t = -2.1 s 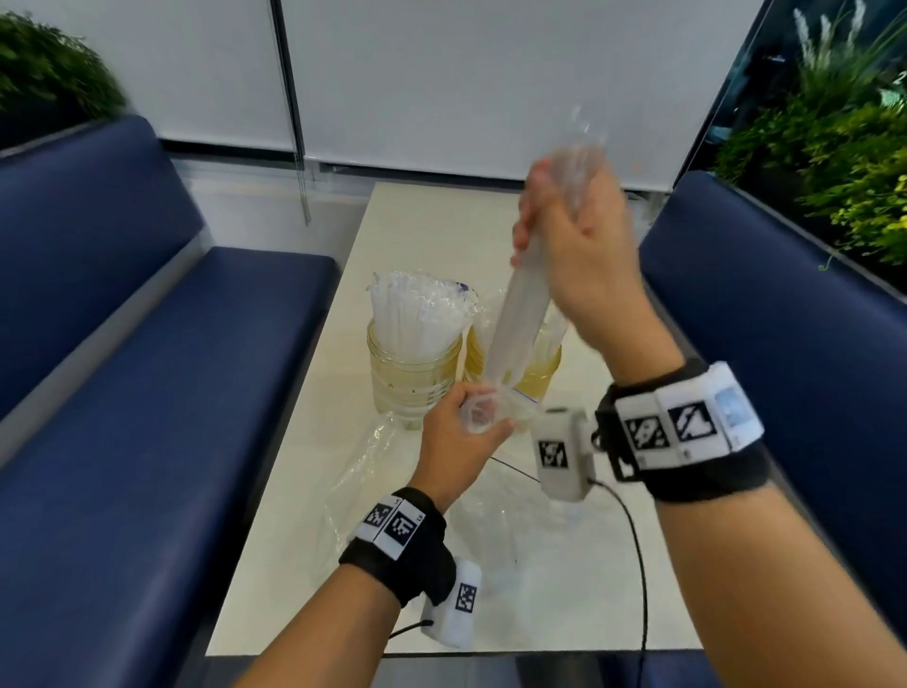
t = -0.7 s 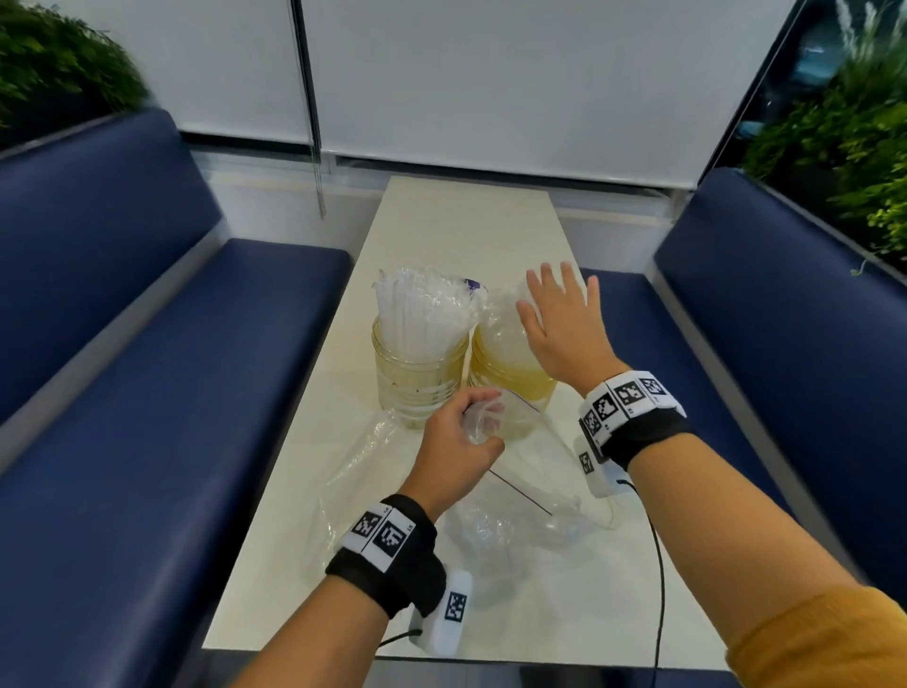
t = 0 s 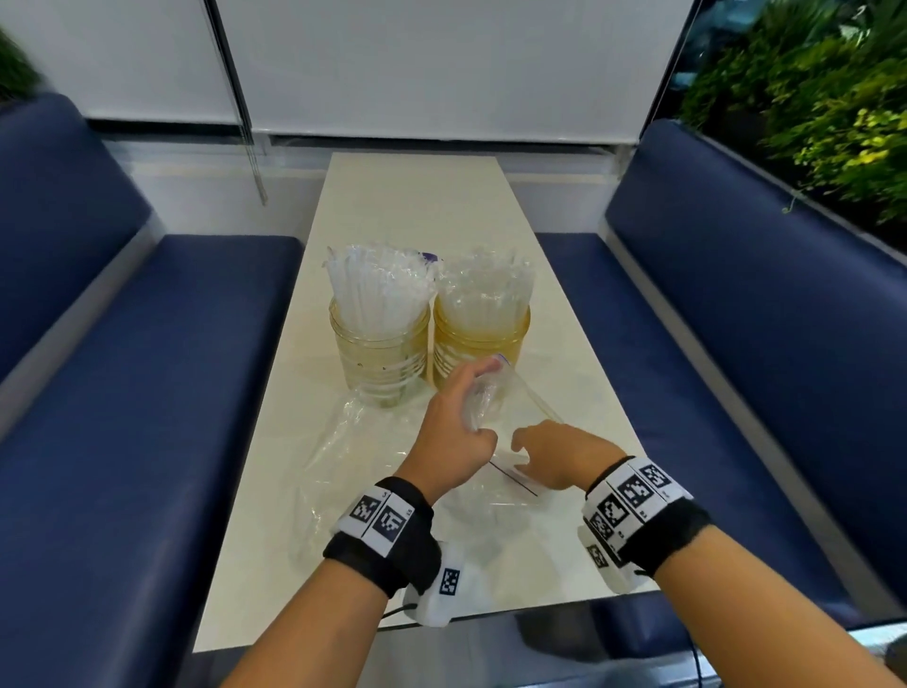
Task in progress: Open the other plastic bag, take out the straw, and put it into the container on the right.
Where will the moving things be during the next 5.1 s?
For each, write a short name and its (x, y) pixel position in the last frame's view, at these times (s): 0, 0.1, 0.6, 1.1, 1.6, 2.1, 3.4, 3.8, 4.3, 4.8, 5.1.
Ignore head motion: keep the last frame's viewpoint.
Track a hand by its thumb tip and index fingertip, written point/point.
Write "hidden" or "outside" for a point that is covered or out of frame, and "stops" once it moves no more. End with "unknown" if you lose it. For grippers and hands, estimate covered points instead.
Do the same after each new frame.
clear zip plastic bag: (503, 461) (506, 461) (518, 470) (513, 465) (496, 453) (511, 441) (503, 450) (503, 450) (510, 466) (504, 451) (495, 458)
bunch of clear wrapped straws: hidden hidden hidden (477, 381) (463, 345) (507, 178) hidden hidden hidden hidden hidden
bunch of clear wrapped straws: hidden hidden hidden hidden hidden hidden hidden hidden (491, 391) (474, 353) (471, 309)
left hand: (481, 437)/(504, 368) (482, 441)/(503, 369) (517, 454)/(501, 372) (504, 386)/(494, 364) (500, 386)/(484, 359) (495, 404)/(471, 369) (476, 416)/(476, 341) (486, 425)/(485, 347) (517, 411)/(495, 367) (494, 380)/(480, 336) (499, 396)/(470, 371)
right hand: (512, 467)/(518, 446) (511, 471)/(522, 453) (534, 437)/(541, 428) (462, 307)/(454, 331) (437, 304)/(442, 306) (502, 79)/(502, 79) (494, 377)/(516, 398) (514, 462)/(517, 447) (487, 392)/(498, 368) (438, 325)/(465, 317) (451, 239)/(466, 271)

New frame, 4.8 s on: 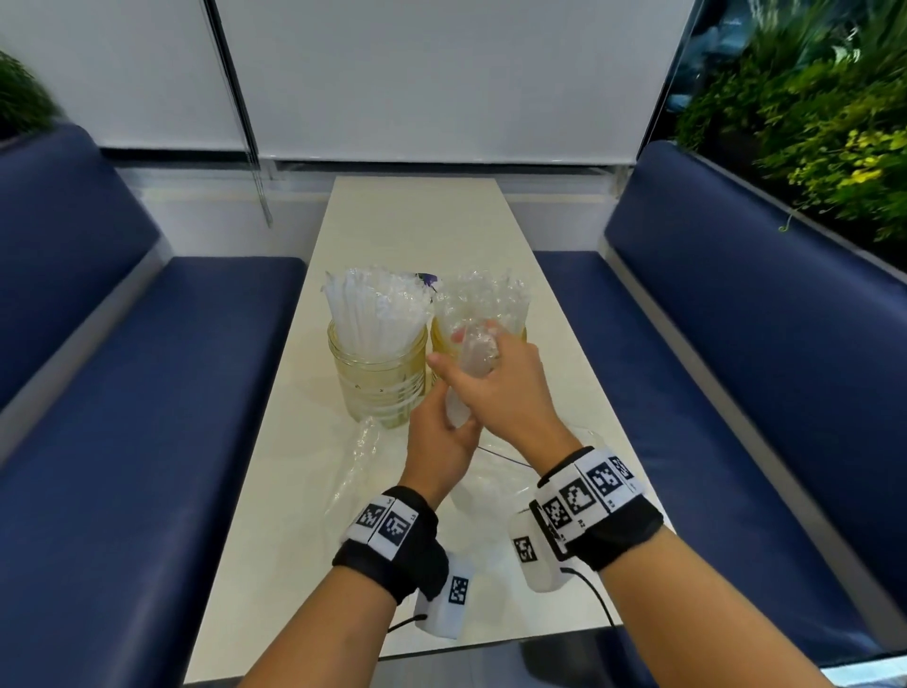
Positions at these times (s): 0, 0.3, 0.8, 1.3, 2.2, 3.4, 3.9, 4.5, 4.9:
clear zip plastic bag: (499, 475) (491, 482) (503, 461) (499, 459) (500, 468) (498, 470) (495, 467) (487, 496) (495, 493)
bunch of clear wrapped straws: (468, 376) (464, 334) (484, 225) (492, 224) (503, 260) hidden hidden hidden hidden
left hand: (489, 403)/(474, 359) (494, 419)/(465, 394) (484, 430)/(455, 381) (476, 427)/(451, 383) (481, 427)/(459, 384) (471, 432)/(459, 380) (467, 435)/(459, 370) (494, 455)/(479, 369) (471, 470)/(479, 380)
right hand: (431, 349)/(458, 341) (442, 267)/(458, 297) (471, 165)/(477, 181) (474, 159)/(481, 173) (490, 241)/(484, 244) (483, 262)/(478, 245) (490, 316)/(483, 327) (482, 474)/(481, 466) (500, 466)/(503, 456)

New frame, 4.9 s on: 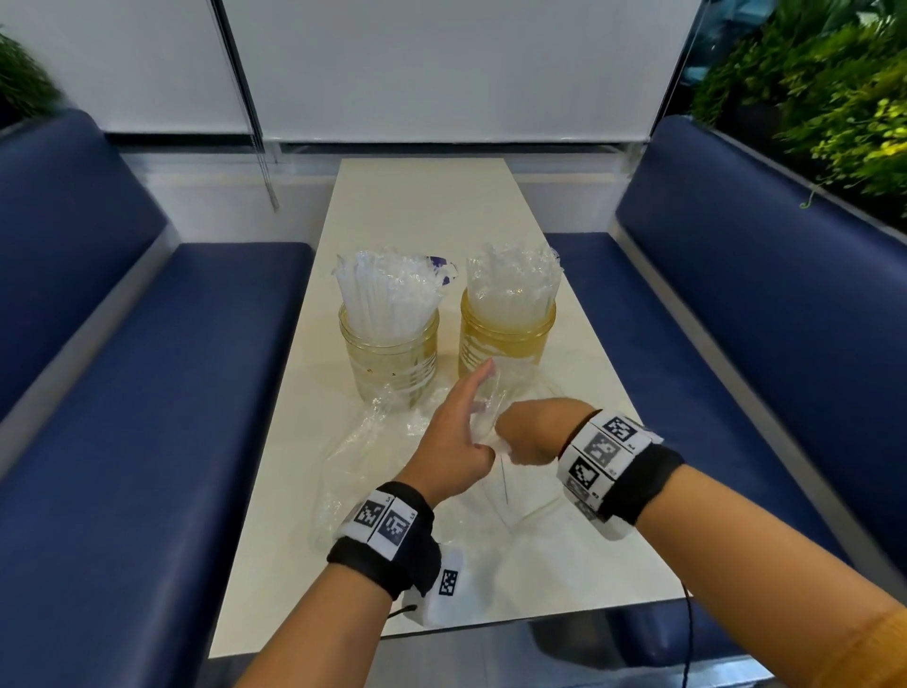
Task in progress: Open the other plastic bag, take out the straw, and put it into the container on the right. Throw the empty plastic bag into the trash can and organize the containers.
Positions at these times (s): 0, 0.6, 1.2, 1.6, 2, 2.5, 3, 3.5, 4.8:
clear zip plastic bag: (510, 475) (511, 461) (515, 478) (515, 478) (515, 478) (515, 478) (515, 478) (515, 478) (409, 479)
clear crumpled plastic bag: (360, 457) (360, 457) (360, 457) (360, 457) (360, 457) (360, 457) (360, 457) (360, 457) (341, 482)
bunch of clear wrapped straws: hidden (511, 280) (498, 141) (513, 178) (523, 199) hidden hidden hidden hidden
left hand: (486, 452)/(494, 363) (499, 386)/(500, 376) (517, 114)/(521, 128) (535, 161)/(534, 169) (547, 188)/(547, 199) (516, 265)/(520, 209) (508, 247)/(503, 231) (495, 258)/(503, 244) (332, 454)/(322, 451)
right hand: (515, 449)/(517, 439) (544, 321)/(541, 325) (508, 288)/(519, 259) (517, 309)/(503, 294) (570, 196)/(565, 178) (514, 202)/(502, 204) (523, 241)/(520, 241) (542, 258)/(549, 262) (465, 453)/(470, 474)

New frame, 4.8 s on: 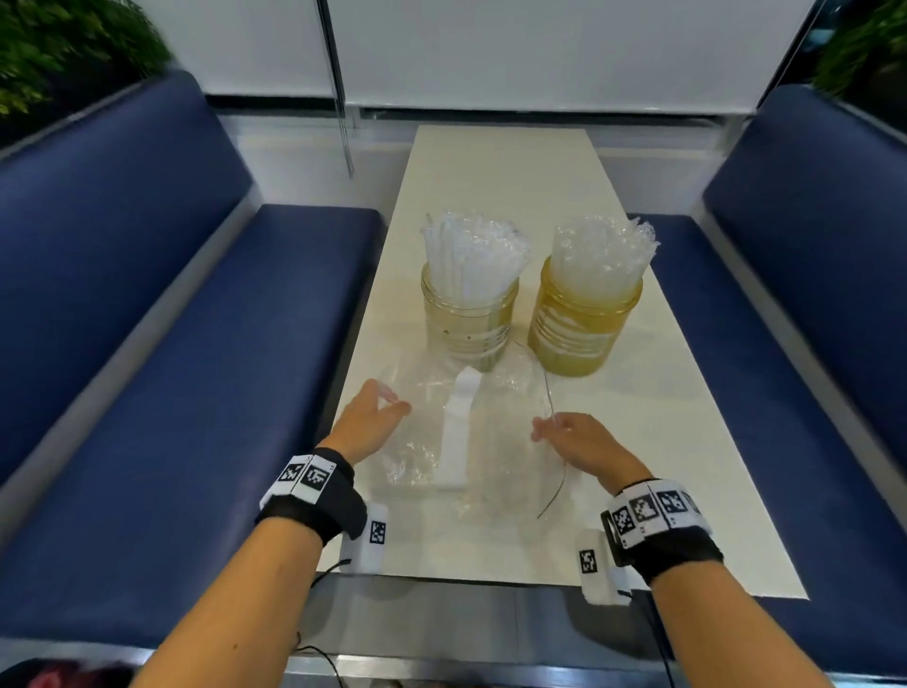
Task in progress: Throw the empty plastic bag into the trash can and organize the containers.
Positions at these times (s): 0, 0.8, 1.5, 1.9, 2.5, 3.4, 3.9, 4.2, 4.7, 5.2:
clear zip plastic bag: (482, 437) (514, 400) (519, 412) (509, 390) hidden hidden (313, 486) hidden hidden hidden
clear crumpled plastic bag: (414, 433) (437, 399) (469, 385) (470, 359) hidden hidden (309, 488) hidden hidden hidden
pale translucent straw container: (468, 323) (468, 323) (468, 323) (468, 323) (468, 323) (468, 323) (468, 323) (468, 323) (480, 317) (485, 278)
yellow translucent straw container: (580, 326) (580, 326) (580, 326) (580, 326) (580, 326) (580, 326) (580, 326) (580, 326) (572, 319) (559, 291)
left hand: (407, 406)/(397, 402) (421, 361)/(445, 336) (453, 317)/(473, 299) (449, 324)/(464, 303) unknown
right hand: (534, 421)/(537, 442) (595, 396)/(573, 380) (508, 396)/(499, 370) (508, 383)/(511, 366) unknown

